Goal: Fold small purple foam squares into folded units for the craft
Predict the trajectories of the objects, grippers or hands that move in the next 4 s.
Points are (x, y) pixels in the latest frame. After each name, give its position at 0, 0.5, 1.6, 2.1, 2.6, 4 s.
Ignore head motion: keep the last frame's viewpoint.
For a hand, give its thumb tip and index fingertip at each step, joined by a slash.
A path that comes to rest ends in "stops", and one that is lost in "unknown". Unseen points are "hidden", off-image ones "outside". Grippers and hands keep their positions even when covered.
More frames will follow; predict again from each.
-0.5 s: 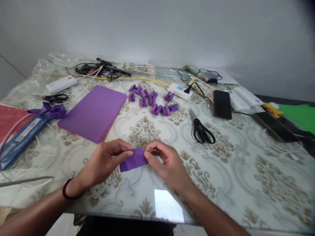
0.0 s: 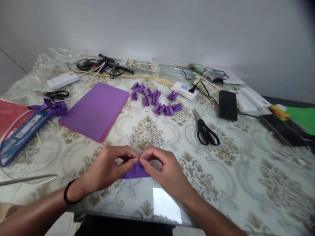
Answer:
small purple folding sheet: (136, 170) (141, 169) (151, 165) (143, 160) (139, 155) (139, 171)
left hand: (137, 159)/(139, 162) (136, 155)/(137, 157) (129, 155)/(129, 157) (138, 156)/(135, 162) (137, 154)/(135, 158) (138, 154)/(138, 156)
right hand: (141, 159)/(141, 162) (143, 157)/(143, 161) (151, 153)/(154, 157) (143, 156)/(144, 158) (143, 153)/(143, 157) (141, 156)/(141, 154)

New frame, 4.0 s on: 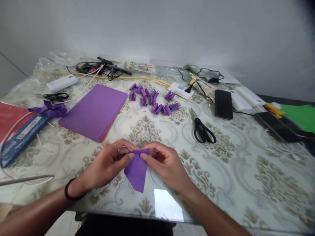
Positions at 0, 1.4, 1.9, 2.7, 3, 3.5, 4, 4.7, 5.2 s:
small purple folding sheet: (137, 168) (139, 162) (138, 165) (134, 175) (131, 154) (136, 154) (141, 143) (139, 144) (138, 145)
left hand: (135, 153)/(136, 155) (134, 153)/(135, 156) (133, 154)/(134, 160) (135, 158)/(135, 168) (129, 143)/(129, 149) (129, 150)/(133, 152) (135, 157)/(137, 156) (135, 155)/(133, 158) (136, 156)/(125, 151)
right hand: (139, 155)/(138, 153) (140, 155)/(139, 153) (140, 155)/(142, 161) (139, 160)/(140, 169) (144, 155)/(136, 144) (136, 168)/(133, 160) (141, 154)/(142, 156) (142, 150)/(151, 159) (140, 150)/(149, 150)

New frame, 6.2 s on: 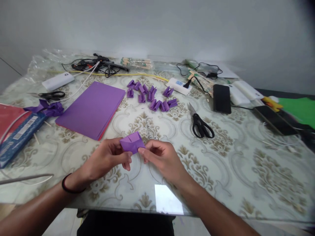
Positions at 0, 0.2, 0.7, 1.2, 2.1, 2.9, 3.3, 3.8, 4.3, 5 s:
small purple folding sheet: (132, 143) (132, 143) (132, 145) (133, 152) (131, 150) (131, 149) (130, 149) stops
left hand: (135, 156)/(134, 157) (136, 154)/(135, 158) (136, 154)/(135, 158) (134, 148)/(131, 155) (137, 149)/(137, 155) (134, 146)/(135, 154) (133, 148)/(133, 155) (134, 147)/(134, 156) (136, 149)/(137, 154) (137, 154)/(132, 151)
right hand: (135, 150)/(144, 159) (135, 151)/(145, 160) (133, 154)/(141, 161) (136, 149)/(143, 155) (136, 153)/(135, 150) (136, 151)/(134, 147) (136, 152)/(135, 151) (138, 149)/(137, 154) (137, 150)/(135, 153) (138, 149)/(140, 153)

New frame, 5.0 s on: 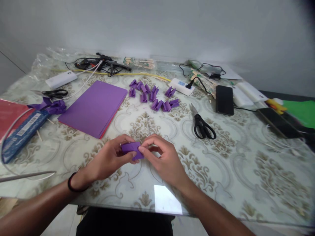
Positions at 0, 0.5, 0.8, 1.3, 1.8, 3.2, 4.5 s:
small purple folding sheet: (132, 150) (134, 149) (134, 150) (130, 148) (134, 149) (138, 147) (138, 145)
left hand: (138, 153)/(133, 149) (136, 151)/(137, 142) (135, 152)/(138, 143) (132, 147)/(132, 139) (134, 148)/(134, 144) (135, 153)/(137, 151) (132, 151)/(141, 151)
right hand: (139, 147)/(142, 151) (140, 152)/(138, 141) (143, 147)/(138, 144) (144, 147)/(139, 139) (139, 153)/(138, 155) (140, 150)/(141, 143) (136, 149)/(141, 157)

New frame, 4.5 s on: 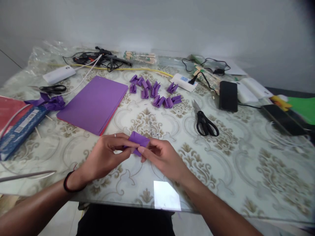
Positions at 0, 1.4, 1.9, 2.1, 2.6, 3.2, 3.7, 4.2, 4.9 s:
small purple folding sheet: (139, 142) (136, 141) (135, 139) (139, 148) (137, 156) (135, 158) (136, 157) (135, 154) (135, 149)
left hand: (133, 148)/(142, 148) (131, 146)/(138, 137) (135, 147)/(136, 130) (134, 153)/(137, 140) (133, 154)/(138, 153) (134, 153)/(137, 151) (137, 152)/(138, 151) (134, 148)/(135, 145) (130, 149)/(127, 141)
right hand: (137, 146)/(142, 155) (139, 145)/(142, 154) (138, 147)/(140, 140) (141, 148)/(139, 139) (140, 151)/(138, 150) (143, 151)/(136, 154) (143, 151)/(136, 154) (143, 150)/(137, 153) (139, 147)/(144, 155)

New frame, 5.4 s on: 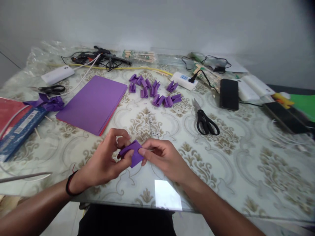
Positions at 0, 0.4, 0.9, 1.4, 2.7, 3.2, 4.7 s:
small purple folding sheet: (133, 153) (133, 148) (130, 148) (133, 154) (132, 155) (131, 152) (135, 144)
left hand: (131, 151)/(129, 142) (135, 145)/(132, 153) (131, 144)/(126, 155) (133, 150)/(129, 159) (135, 151)/(130, 161) (132, 148)/(127, 158) (136, 148)/(131, 152)
right hand: (135, 151)/(139, 158) (135, 151)/(142, 158) (133, 153)/(140, 162) (138, 151)/(139, 153) (137, 151)/(146, 159) (133, 153)/(140, 163) unknown

